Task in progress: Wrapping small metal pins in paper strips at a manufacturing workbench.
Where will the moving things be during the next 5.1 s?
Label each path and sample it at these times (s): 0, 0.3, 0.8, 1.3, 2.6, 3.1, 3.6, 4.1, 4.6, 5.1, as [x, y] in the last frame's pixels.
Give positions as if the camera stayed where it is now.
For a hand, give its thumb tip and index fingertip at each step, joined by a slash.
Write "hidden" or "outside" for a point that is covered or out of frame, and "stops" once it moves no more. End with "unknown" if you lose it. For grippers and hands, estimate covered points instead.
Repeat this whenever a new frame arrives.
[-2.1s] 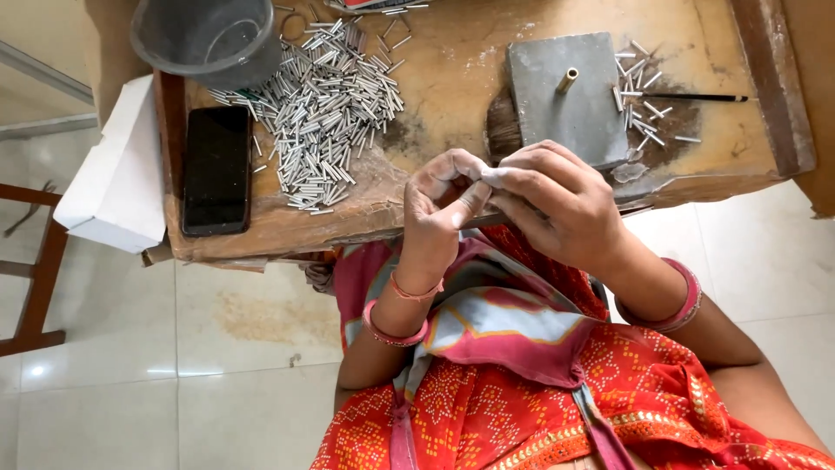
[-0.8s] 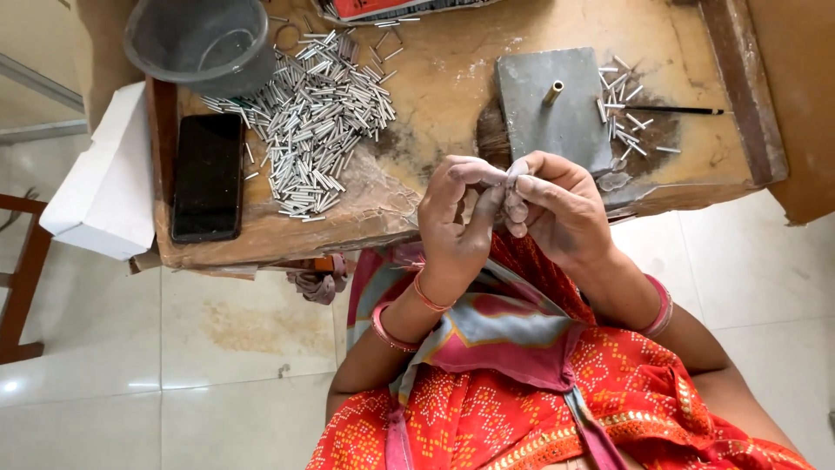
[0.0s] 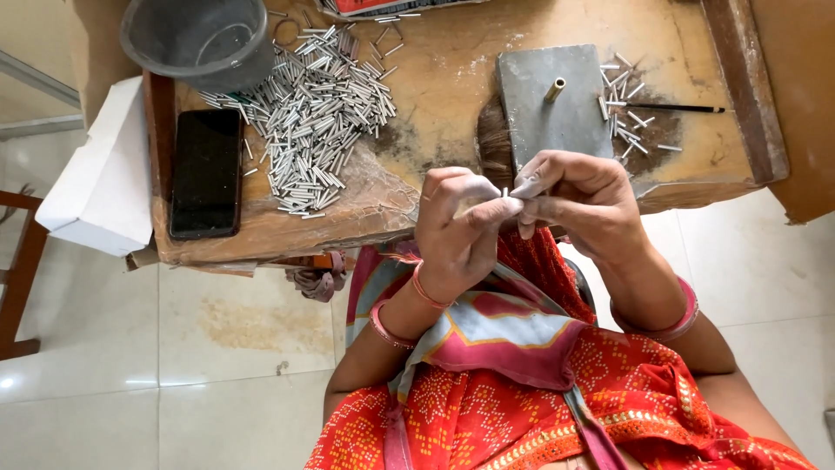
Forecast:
small silver metal tube: [505, 195] [516, 202] [515, 193] [514, 193] [512, 198] [512, 155] [576, 100] stops
small tuft of brown bristles: hidden hidden hidden hidden hidden hidden hidden hidden [485, 143] [511, 158]
left hand: [501, 205]/[511, 199] [512, 208]/[501, 204] [512, 203]/[500, 200] [515, 201]/[505, 197] [515, 200]/[502, 200] [512, 158]/[508, 167] [505, 124]/[499, 114] [450, 103]/[468, 96] [480, 150]/[481, 135] [497, 175]/[504, 138]
right hand: [535, 206]/[529, 199] [546, 199]/[542, 195] [537, 201]/[543, 191] [537, 200]/[536, 184] [526, 200]/[534, 190] [520, 159]/[526, 154] [593, 104]/[602, 98] [486, 149]/[484, 135] [496, 149]/[495, 135] [529, 164]/[526, 162]

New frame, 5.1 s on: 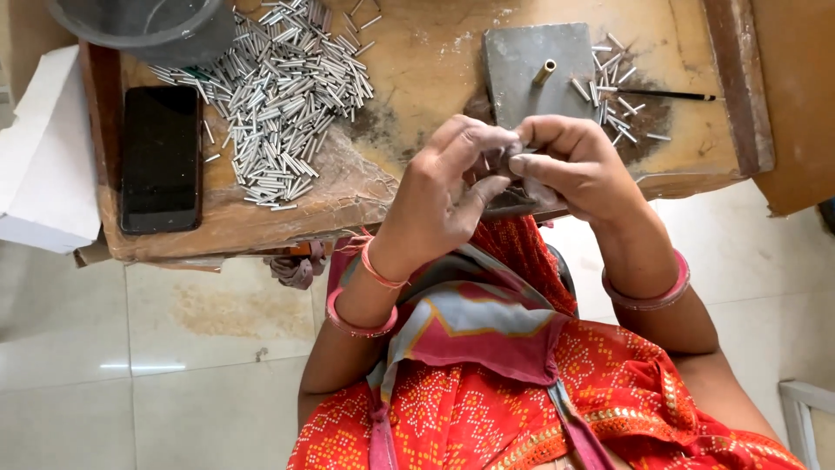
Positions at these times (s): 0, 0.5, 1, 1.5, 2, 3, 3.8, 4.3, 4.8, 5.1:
small silver metal tube: hidden hidden hidden hidden [516, 178] [527, 208] [527, 202] [523, 198] [526, 206] [528, 205]
small tuft of brown bristles: [506, 154] [501, 186] [501, 192] [503, 185] [523, 183] [538, 210] [536, 202] [534, 192] [534, 207] hidden
left hand: [491, 174]/[502, 135] [496, 182]/[488, 181] [356, 127]/[372, 101] [430, 170]/[452, 146] [505, 191]/[511, 179] [520, 215]/[506, 212] [520, 210]/[505, 206] stops
right hand: [524, 159]/[520, 156] [509, 196]/[515, 171] [513, 186]/[519, 177] [515, 183]/[521, 171] [539, 177]/[529, 178] [558, 209]/[553, 205] [549, 205]/[547, 198] [528, 211]/[539, 172] [539, 205]/[545, 194] [540, 202]/[553, 196]

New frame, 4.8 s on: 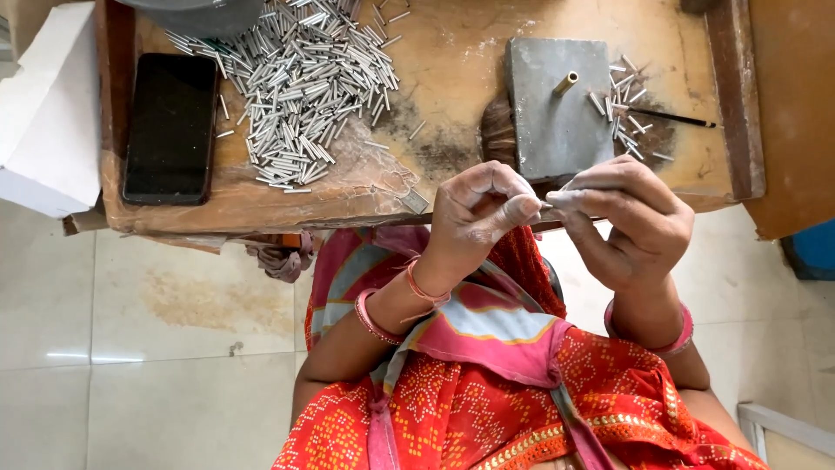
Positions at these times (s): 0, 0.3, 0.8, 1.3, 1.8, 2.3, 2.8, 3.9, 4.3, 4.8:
small silver metal tube: [541, 204] [544, 202] [543, 198] [647, 111] hidden hidden hidden hidden hidden hidden
small tuft of brown bristles: hidden hidden hidden hidden hidden [494, 160] [510, 164] [533, 197] [522, 189] [536, 198]
left hand: [530, 203]/[523, 204] [535, 207]/[525, 199] [540, 206]/[531, 209] [558, 190]/[503, 87] [481, 88]/[507, 69] [485, 164]/[491, 145] [499, 175]/[503, 151] [428, 135]/[425, 127] [507, 185]/[519, 174] [527, 208]/[537, 195]
right hand: [555, 203]/[564, 191] [555, 200]/[570, 194] [544, 206]/[556, 196] [660, 113]/[665, 120] [524, 154]/[522, 146] [508, 168]/[508, 153] [534, 168]/[534, 159] [542, 196]/[551, 189] [530, 200]/[536, 192] [554, 197]/[547, 193]

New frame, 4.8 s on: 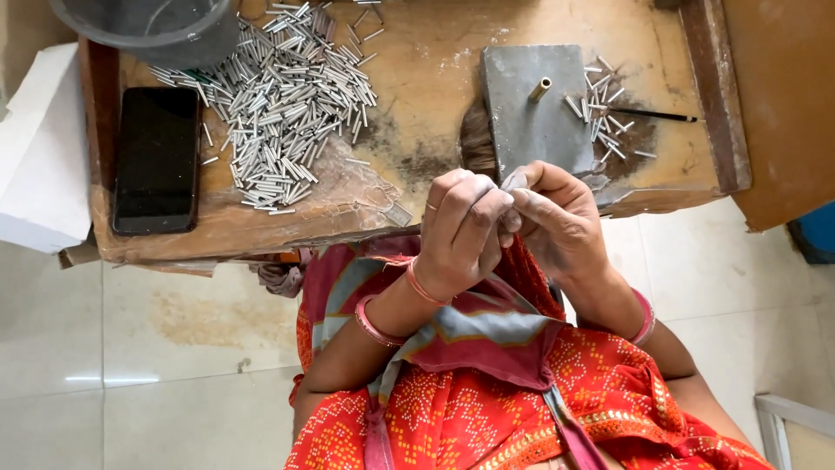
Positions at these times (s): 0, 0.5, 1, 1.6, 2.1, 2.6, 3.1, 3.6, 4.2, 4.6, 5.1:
small silver metal tube: [504, 187] [511, 205] [515, 212] [515, 202] [524, 210] [523, 207] [519, 194] [579, 119] stops
small tuft of brown bristles: [510, 195] [520, 213] [524, 212] [523, 201] hidden hidden hidden hidden hidden hidden hidden
small tuft of brown bristles: hidden hidden hidden hidden hidden hidden hidden hidden hidden [474, 161] [517, 204]
left hand: [498, 205]/[505, 191] [503, 214]/[501, 212] [507, 216]/[495, 212] [507, 208]/[496, 204] [509, 206]/[506, 210] [510, 209]/[502, 213] [514, 194]/[503, 204] [521, 199]/[483, 136] [452, 177]/[466, 155] [467, 170]/[468, 160] [508, 205]/[517, 193]
right hand: [527, 193]/[520, 189] [537, 220]/[536, 211] [541, 218]/[535, 209] [518, 210]/[527, 179] [536, 210]/[545, 196] [533, 206]/[545, 195] [523, 195]/[531, 187] [596, 125]/[606, 116] [481, 171]/[484, 161] [484, 167]/[483, 155] [526, 205]/[517, 200]

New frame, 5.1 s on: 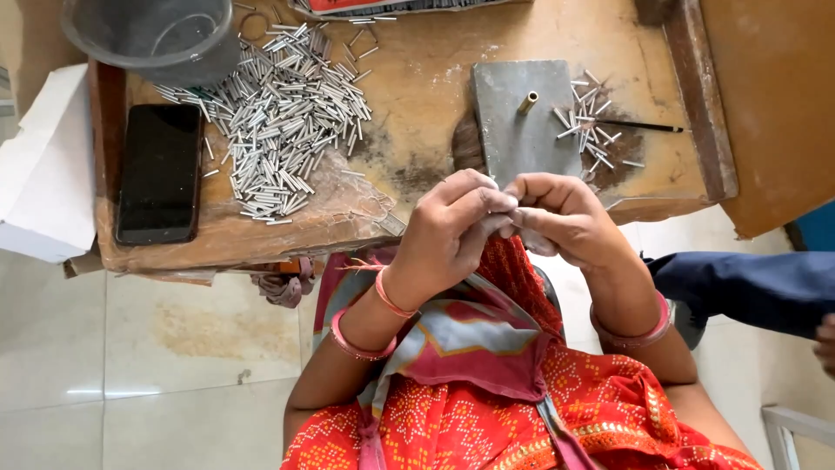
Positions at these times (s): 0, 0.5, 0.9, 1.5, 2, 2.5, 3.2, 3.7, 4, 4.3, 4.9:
small silver metal tube: hidden hidden hidden hidden [502, 216] [514, 221] [510, 213] [519, 221] [521, 219] [521, 223] [517, 204]
small tuft of brown bristles: [509, 213] [496, 220] [494, 222] [507, 210] [511, 225] [523, 222] [522, 209] hidden hidden hidden hidden
left hand: [499, 215]/[507, 203] [492, 213]/[488, 222] [353, 175]/[355, 167] [499, 215]/[500, 204] [497, 233]/[509, 220] [508, 227]/[493, 222] [503, 220]/[489, 218] [511, 221]/[501, 224] [514, 222]/[502, 220] [510, 216]/[501, 227] [505, 201]/[498, 217]
right hand: [518, 214]/[510, 210] [505, 223]/[511, 211] [502, 221]/[509, 213] [522, 204]/[510, 204] [523, 233]/[518, 223] [535, 223]/[534, 217] [518, 223]/[527, 183] [531, 222]/[538, 211] [532, 219]/[543, 211] [525, 225]/[537, 213] [521, 208]/[530, 202]

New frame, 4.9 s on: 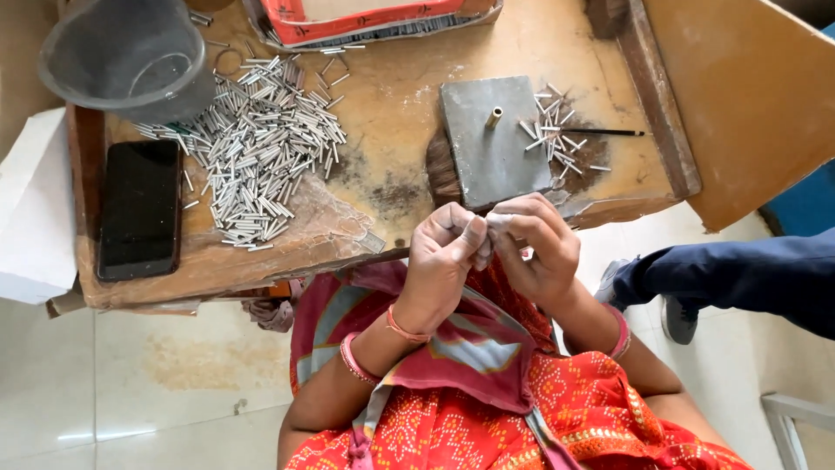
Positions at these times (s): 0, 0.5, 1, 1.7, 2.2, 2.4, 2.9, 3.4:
small tuft of brown bristles: hidden hidden hidden [435, 200] [452, 204] [473, 229] [464, 234] [459, 209]
left hand: [477, 219]/[472, 235] [434, 173]/[419, 149] [414, 126]/[438, 105] [427, 212]/[431, 190] [436, 213]/[433, 202] [467, 245]/[473, 217] [464, 230]/[458, 236] [396, 194]/[397, 191]
right hand: [492, 225]/[498, 219] [506, 195]/[510, 188] [452, 208]/[447, 198] [445, 209]/[442, 194] [478, 201]/[480, 196] [488, 228]/[481, 223] [472, 242]/[474, 224] [469, 206]/[469, 199]

